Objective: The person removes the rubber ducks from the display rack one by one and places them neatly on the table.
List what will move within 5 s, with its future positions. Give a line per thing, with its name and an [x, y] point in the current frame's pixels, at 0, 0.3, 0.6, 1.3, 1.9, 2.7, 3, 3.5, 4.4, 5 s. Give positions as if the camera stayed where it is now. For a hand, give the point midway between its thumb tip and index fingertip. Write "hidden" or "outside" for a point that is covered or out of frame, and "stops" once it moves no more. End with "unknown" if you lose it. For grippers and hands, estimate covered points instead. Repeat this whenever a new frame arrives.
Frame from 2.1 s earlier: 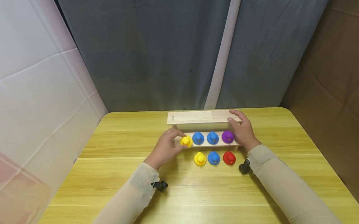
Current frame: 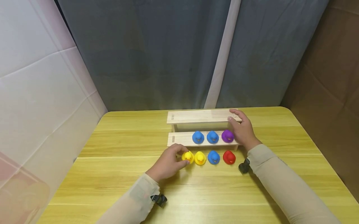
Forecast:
left hand: [182, 157] [181, 158] [181, 159] [179, 160] [179, 160] [183, 148] [186, 145] [189, 139] [192, 137] [191, 137]

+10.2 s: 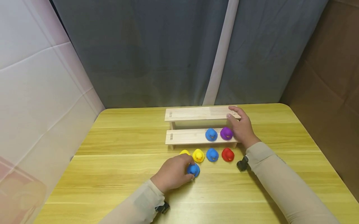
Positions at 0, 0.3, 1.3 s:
left hand: [186, 171] [186, 170] [163, 117]

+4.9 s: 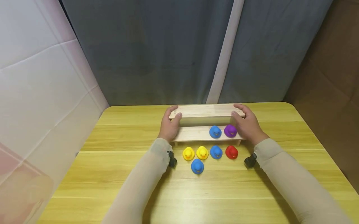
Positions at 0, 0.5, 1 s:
right hand: [225, 107] [232, 107] [215, 126]

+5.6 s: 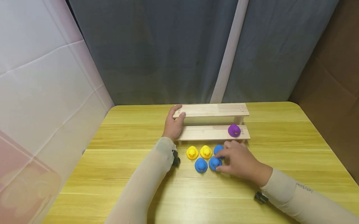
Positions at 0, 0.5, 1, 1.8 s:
right hand: [208, 164] [207, 165] [208, 166] [223, 132]

